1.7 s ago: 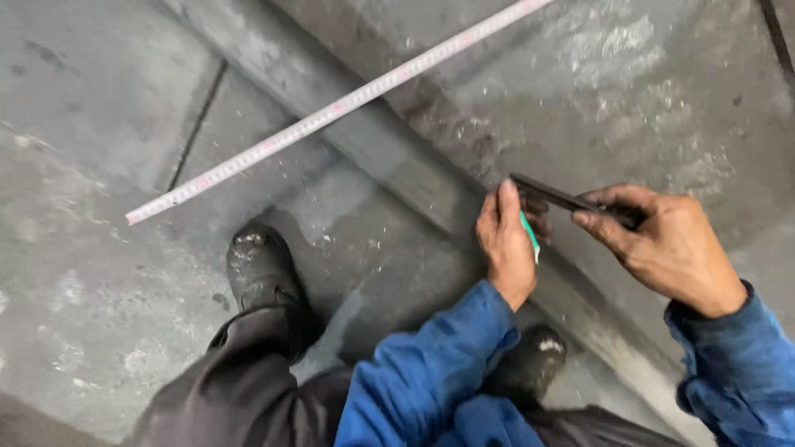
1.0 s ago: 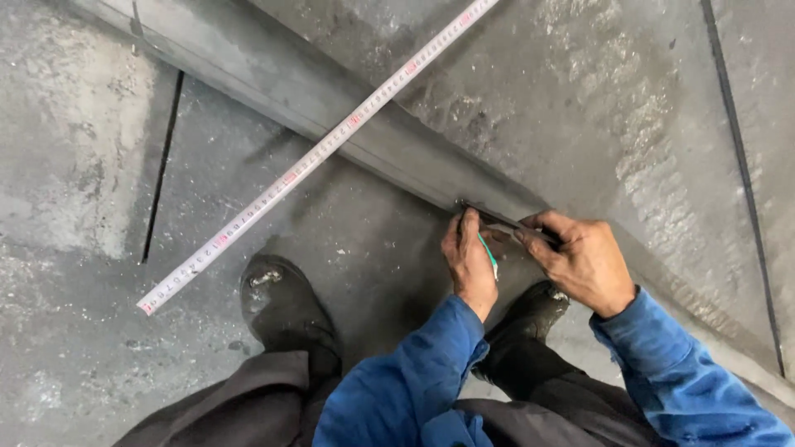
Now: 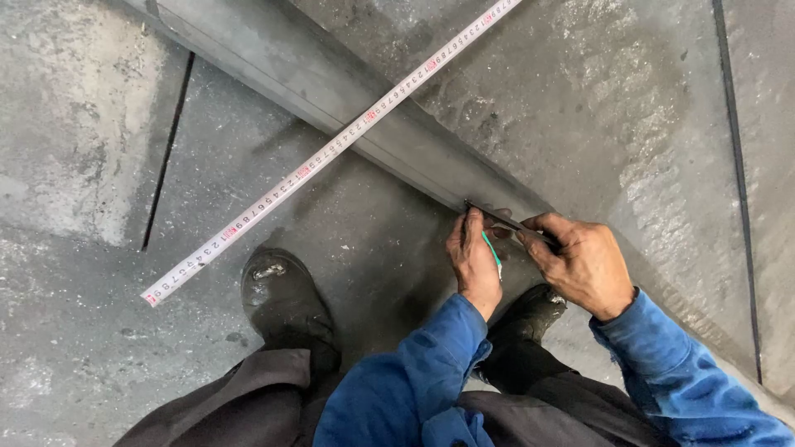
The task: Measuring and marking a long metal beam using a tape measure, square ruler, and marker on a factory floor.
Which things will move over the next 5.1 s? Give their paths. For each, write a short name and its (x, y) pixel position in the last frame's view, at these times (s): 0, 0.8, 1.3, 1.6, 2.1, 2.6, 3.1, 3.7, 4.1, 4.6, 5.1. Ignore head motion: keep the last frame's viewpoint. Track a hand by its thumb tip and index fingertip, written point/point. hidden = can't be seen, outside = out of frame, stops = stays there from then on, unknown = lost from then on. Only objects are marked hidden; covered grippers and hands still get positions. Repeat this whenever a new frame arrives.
slim metal hole punch tool: (512, 223) (493, 220) (497, 232) (482, 221) (492, 212) (502, 221) (502, 219) (491, 213) (485, 221) (475, 218) (470, 201)
left hand: (477, 208)/(491, 210) (474, 217)/(487, 216) (470, 214)/(484, 219) (457, 210)/(472, 218) (463, 212)/(480, 225) (475, 207)/(482, 216) (473, 208)/(485, 220) (464, 210)/(478, 214) (471, 208)/(479, 219) (452, 214)/(464, 230) (461, 226)/(466, 230)
right hand: (530, 245)/(530, 231) (511, 237)/(513, 228) (502, 251)/(523, 229) (513, 261)/(497, 227) (514, 238)/(513, 227) (516, 239)/(515, 235) (514, 239)/(514, 235) (518, 240)/(515, 225) (499, 230)/(503, 223) (500, 261)/(485, 227) (485, 210)/(482, 209)

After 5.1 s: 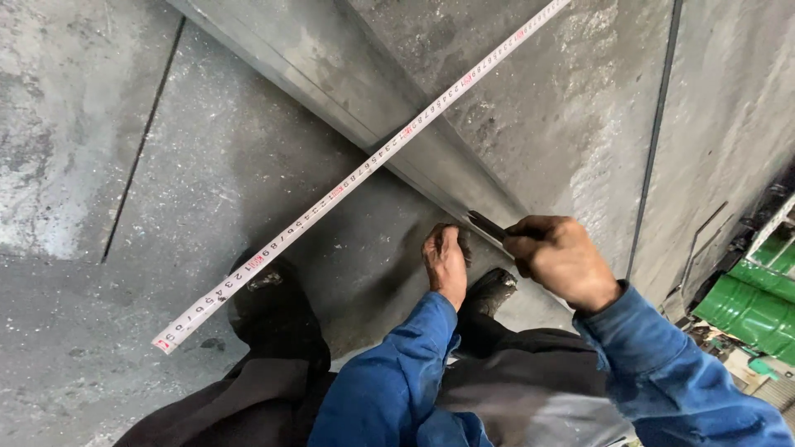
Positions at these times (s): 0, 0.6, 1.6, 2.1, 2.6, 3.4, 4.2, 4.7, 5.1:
white measuring tape strip: (407, 132) (407, 132) (507, 24) outside outside (495, 40) outside (300, 74) (210, 21)
green marker pen: hidden hidden (561, 73) outside outside outside outside (387, 100) (504, 231)
slim metal hole punch tool: (496, 231) (542, 241) (521, 190) (506, 203) (494, 182) hidden (172, 103) (189, 132) (201, 153)
left hand: (458, 234)/(461, 237) (492, 247)/(499, 255) (559, 83)/(564, 66) unknown
right hand: (513, 243)/(505, 239) (562, 237)/(545, 234) (587, 214)/(580, 214) (567, 219)/(563, 212) (596, 188)/(606, 182) (286, 228)/(274, 217) (258, 184)/(255, 173) (438, 241)/(438, 191) (494, 243)/(505, 225)

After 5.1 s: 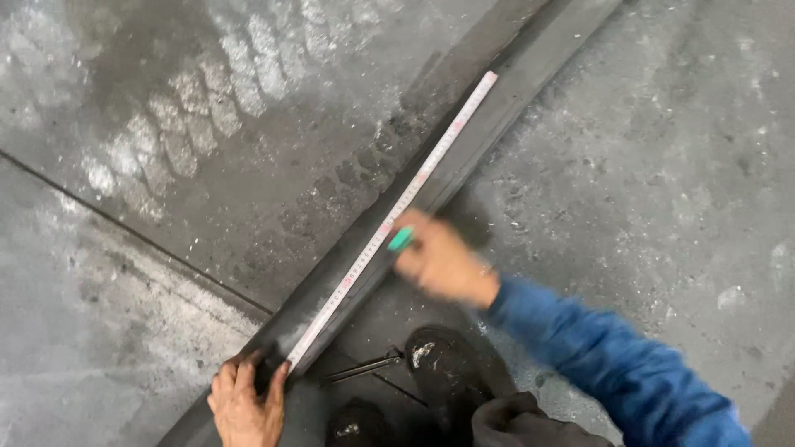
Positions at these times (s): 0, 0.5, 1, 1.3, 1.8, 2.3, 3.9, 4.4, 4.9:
white measuring tape strip: (294, 358) (276, 379) (268, 382) (264, 384) (261, 386) (276, 384) (274, 379) stops
green marker pen: (400, 238) (479, 117) (486, 131) (486, 132) (486, 136) (513, 123) (473, 187) (337, 318) (332, 321)
left hand: (284, 368)/(262, 354) (263, 406)/(256, 396) (251, 409)/(245, 402) (247, 409)/(242, 401) (244, 410)/(241, 402) (239, 414)/(231, 407) stops
right hand: (405, 255)/(397, 234) (471, 134)/(466, 118) (478, 148)/(474, 137) (476, 150)/(474, 138) (477, 153)/(475, 139) (499, 138)/(491, 121) (457, 197)/(449, 183) (328, 331)/(326, 317) (322, 332)/(323, 321)

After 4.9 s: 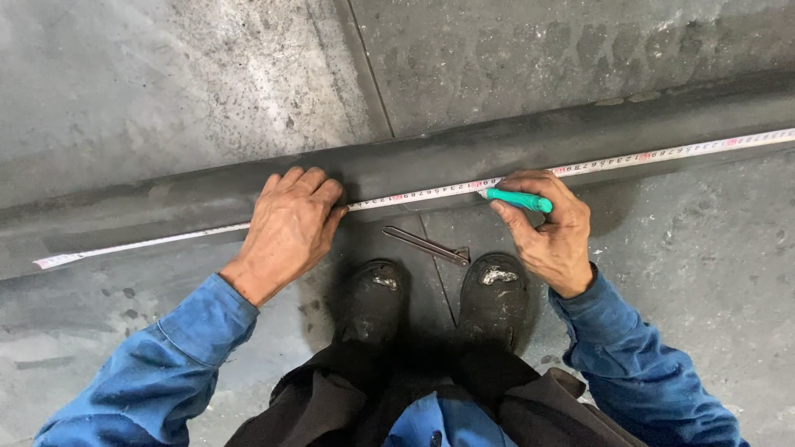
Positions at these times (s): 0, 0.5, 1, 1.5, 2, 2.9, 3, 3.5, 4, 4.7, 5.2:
white measuring tape strip: (395, 200) (396, 198) (394, 198) (390, 201) (378, 203) (309, 213) (310, 213) (305, 216) (249, 231) (283, 225) (280, 227)
green marker pen: (517, 199) (518, 197) (568, 206) (520, 185) (520, 189) (528, 184) (529, 184) (519, 182) (246, 253) (218, 248) (213, 253)
left hand: (343, 210)/(335, 202) (343, 209)/(335, 200) (340, 209)/(334, 201) (323, 214)/(319, 202) (188, 239)/(177, 232) (176, 238)/(169, 227) (175, 238)/(169, 227) (175, 239)/(170, 228) (167, 238)/(165, 234) (177, 239)/(169, 231) (178, 240)/(171, 234)
right hand: (494, 201)/(504, 190) (494, 200)/(505, 190) (527, 198)/(528, 188) (504, 179)/(511, 171) (504, 183)/(506, 173) (509, 178)/(513, 170) (509, 179)/(513, 170) (502, 182)/(505, 167) (245, 271)/(231, 243) (209, 257)/(209, 244) (205, 260)/(204, 248)

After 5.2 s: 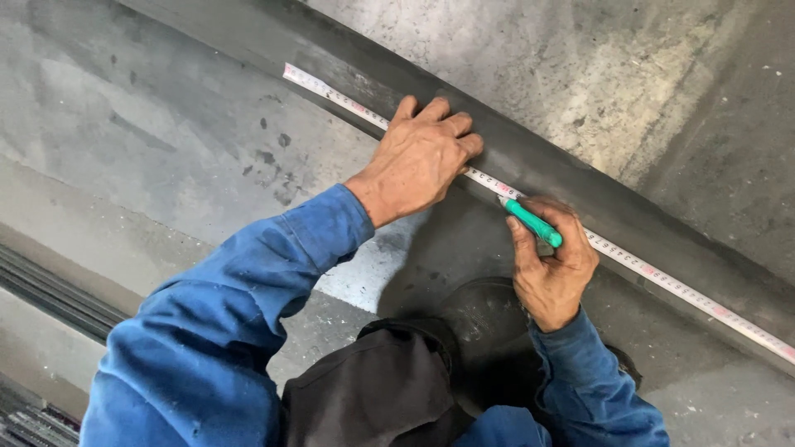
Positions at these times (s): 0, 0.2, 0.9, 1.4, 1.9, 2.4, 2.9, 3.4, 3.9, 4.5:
white measuring tape strip: (596, 242) (592, 242) (628, 267) (634, 273) (637, 275) (526, 220) (398, 148) (314, 117) stops
green marker pen: (532, 221) (534, 222) (565, 185) (554, 172) (552, 163) (573, 147) (374, 25) (349, 38) (347, 42) (345, 43)
left hand: (458, 166)/(462, 157) (459, 167)/(462, 157) (459, 169)/(464, 157) (344, 164)/(344, 117) (342, 178)/(350, 109) (337, 171)/(340, 115) (326, 156)/(322, 100) (308, 144)/(296, 97) (302, 141)/(290, 99) (312, 142)/(302, 104)
right hand: (511, 218)/(528, 211) (508, 218)/(525, 210) (526, 212)/(541, 187) (530, 214)/(539, 192) (536, 217)/(545, 191) (544, 190)/(546, 142) (257, 45)/(259, 11) (235, 56)/(238, 38) (242, 61)/(242, 43) (240, 57)/(235, 40)

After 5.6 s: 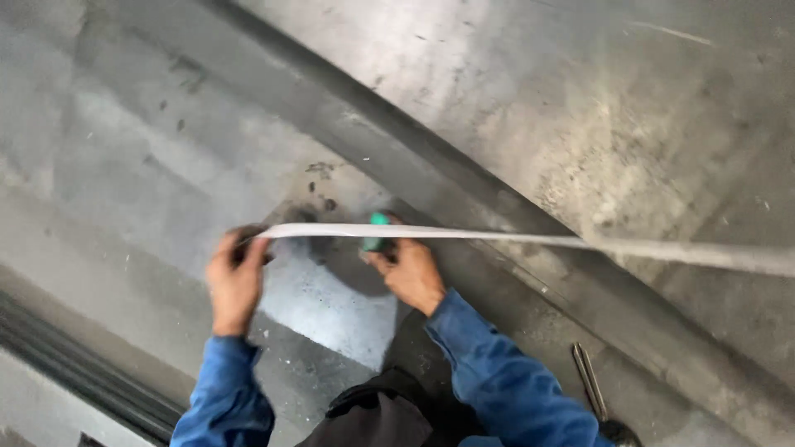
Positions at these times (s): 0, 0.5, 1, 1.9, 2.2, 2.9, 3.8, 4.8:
white measuring tape strip: (571, 242) (300, 79) hidden hidden hidden hidden hidden hidden
green marker pen: (376, 231) (261, 178) (261, 178) (261, 178) (261, 178) (261, 178) (261, 178) hidden
slim metal hole punch tool: (590, 382) (592, 364) (626, 407) outside outside outside outside outside
left hand: (264, 242)/(261, 227) (206, 267)/(203, 269) (326, 209)/(320, 209) outside outside/(730, 439) (757, 440)/(735, 429) outside (746, 427)/(750, 442)
right hand: (373, 260)/(380, 218) (581, 395)/(610, 382) (626, 434)/(636, 428) outside outside outside outside outside

